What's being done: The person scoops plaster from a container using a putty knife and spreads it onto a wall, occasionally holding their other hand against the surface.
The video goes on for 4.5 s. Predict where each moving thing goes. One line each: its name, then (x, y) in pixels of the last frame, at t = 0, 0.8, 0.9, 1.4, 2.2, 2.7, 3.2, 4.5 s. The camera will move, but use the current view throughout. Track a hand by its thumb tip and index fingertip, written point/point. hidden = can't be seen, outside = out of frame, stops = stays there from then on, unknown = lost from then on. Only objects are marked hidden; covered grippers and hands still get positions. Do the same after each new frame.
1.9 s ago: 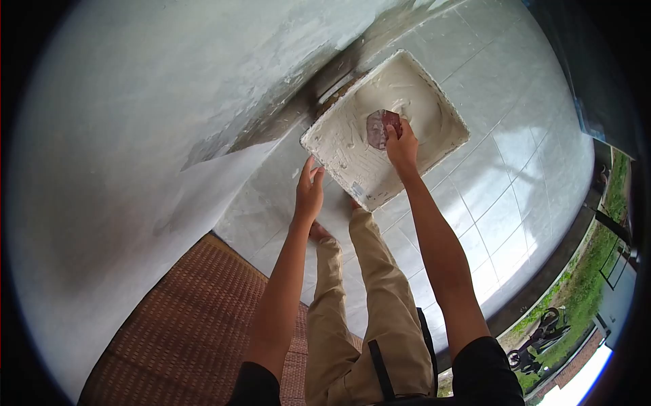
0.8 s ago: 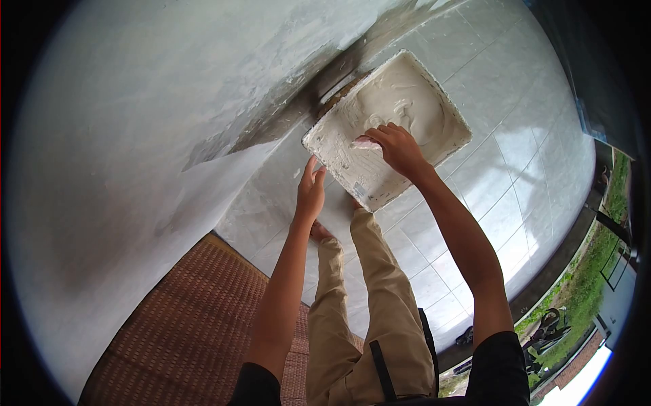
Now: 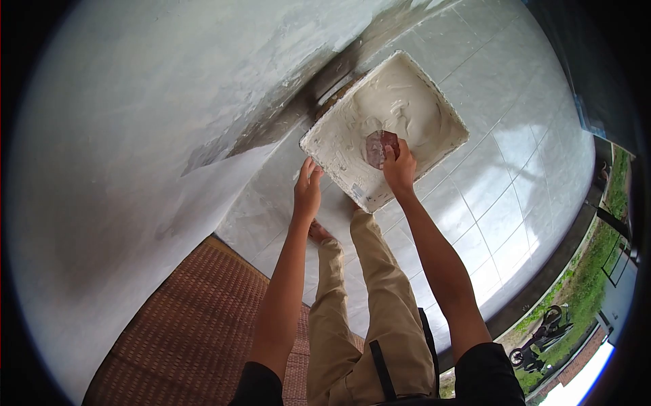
red plastic putty knife: (381, 148) (344, 142) (333, 147) (325, 143) (350, 136) (342, 133) (344, 132) (384, 130)
right hand: (387, 147)/(391, 140) (353, 138)/(357, 131) (340, 144)/(343, 135) (334, 143)/(333, 133) (358, 133)/(362, 125) (351, 131)/(352, 124) (352, 131)/(355, 124) (390, 129)/(391, 120)

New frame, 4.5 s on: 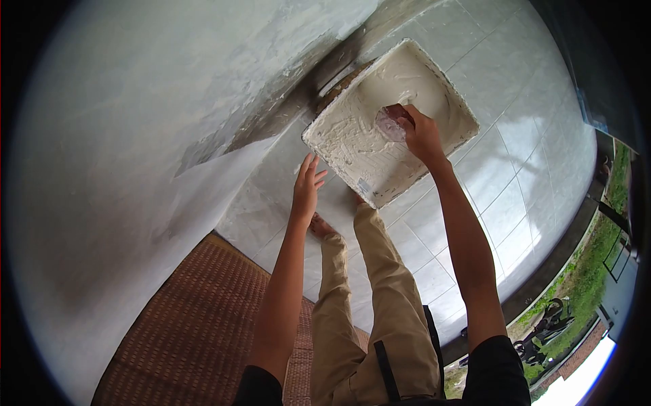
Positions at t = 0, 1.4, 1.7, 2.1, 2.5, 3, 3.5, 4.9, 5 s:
red plastic putty knife: (393, 122) (367, 168) (371, 177) (388, 171) (376, 186) hidden hidden hidden hidden
right hand: (399, 120)/(399, 111) (375, 167)/(375, 158) (379, 173)/(380, 163) (396, 165)/(390, 161) (394, 187)/(371, 169) unknown

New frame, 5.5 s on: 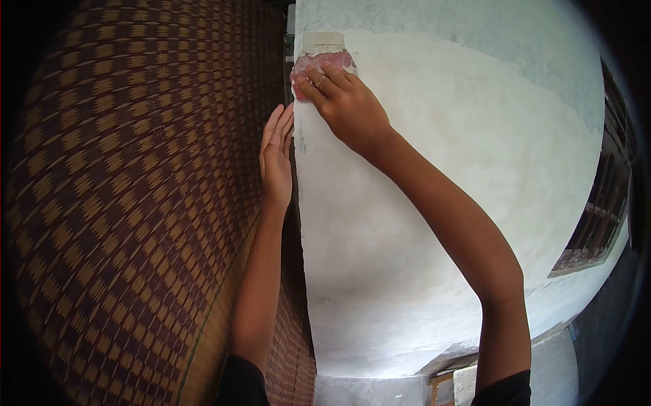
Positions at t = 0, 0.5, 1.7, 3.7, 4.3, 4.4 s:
red plastic putty knife: (318, 69) (307, 45) (314, 63) (372, 34) (339, 28) (345, 24)
right hand: (318, 99)/(308, 83) (318, 71)/(298, 59) (316, 90)/(299, 74) (386, 29)/(395, 31) (353, 9)/(359, 4) (356, 4)/outside

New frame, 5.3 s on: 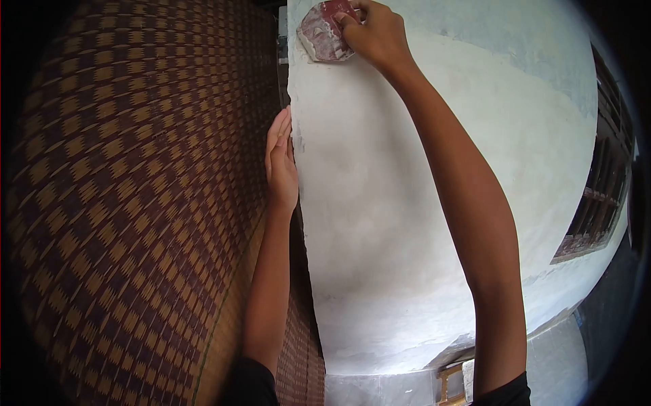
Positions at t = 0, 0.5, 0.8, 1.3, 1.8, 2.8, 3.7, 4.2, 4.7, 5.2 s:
red plastic putty knife: (329, 31) (350, 31) (354, 34) (336, 33) (354, 25) (361, 30) (362, 38) (348, 47) (336, 43) (367, 33)
right hand: (346, 15)/(352, 16) (361, 18)/(371, 19) (365, 22)/(376, 19) (356, 17)/(364, 16) (363, 10)/(371, 13) (367, 21)/(373, 19) (367, 28)/(376, 27) (364, 34)/(373, 33) (355, 28)/(364, 28) (374, 22)/(382, 23)

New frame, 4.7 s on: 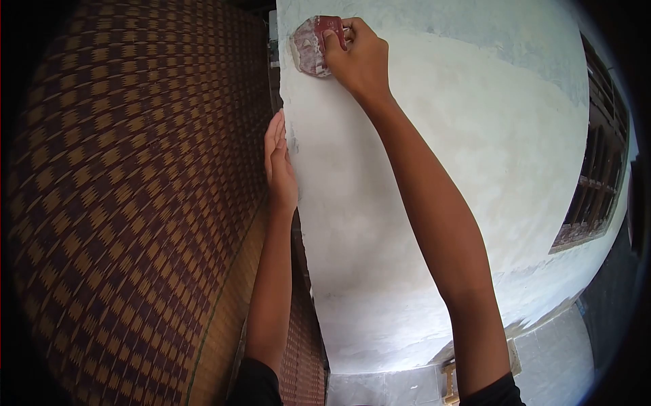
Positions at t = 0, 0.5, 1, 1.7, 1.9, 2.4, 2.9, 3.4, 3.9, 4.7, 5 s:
red plastic putty knife: (316, 46) (345, 34) (324, 39) (327, 33) (311, 39) (310, 33) (340, 35) (334, 37) (335, 35) (549, 190) (560, 290)
right hand: (333, 31)/(343, 29) (351, 23)/(360, 23) (335, 24)/(347, 21) (328, 19)/(340, 18) (323, 20)/(334, 16) (327, 20)/(337, 18) (343, 23)/(352, 23) (346, 21)/(354, 19) (354, 23)/(360, 21) (564, 188)/(557, 182) (570, 285)/(567, 283)

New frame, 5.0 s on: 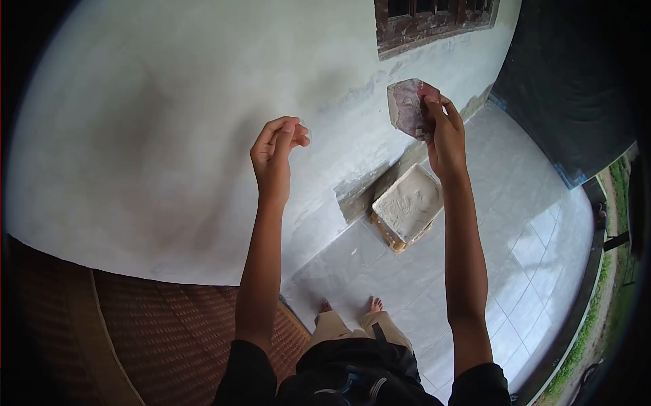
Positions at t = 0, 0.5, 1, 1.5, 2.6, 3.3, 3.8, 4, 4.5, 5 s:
red plastic putty knife: (412, 108) (432, 178) (426, 202) (420, 197) (416, 207) (413, 213) (411, 225) (408, 225) (405, 220) (411, 156)
left hand: (286, 124)/(297, 122) (372, 170)/(375, 171) (380, 208)/(381, 207) (384, 218)/(379, 217) (384, 220)/(380, 218) (385, 220)/(381, 219) (385, 220)/(381, 219) (384, 220)/(381, 219) (380, 212)/(382, 212) (386, 147)/(393, 142)
right hand: (430, 95)/(424, 93) (439, 173)/(440, 171) (429, 200)/(431, 196) (423, 197)/(423, 194) (419, 206)/(419, 204) (416, 212)/(413, 209) (413, 221)/(412, 219) (409, 220)/(409, 221) (409, 216)/(404, 215) (419, 155)/(412, 149)

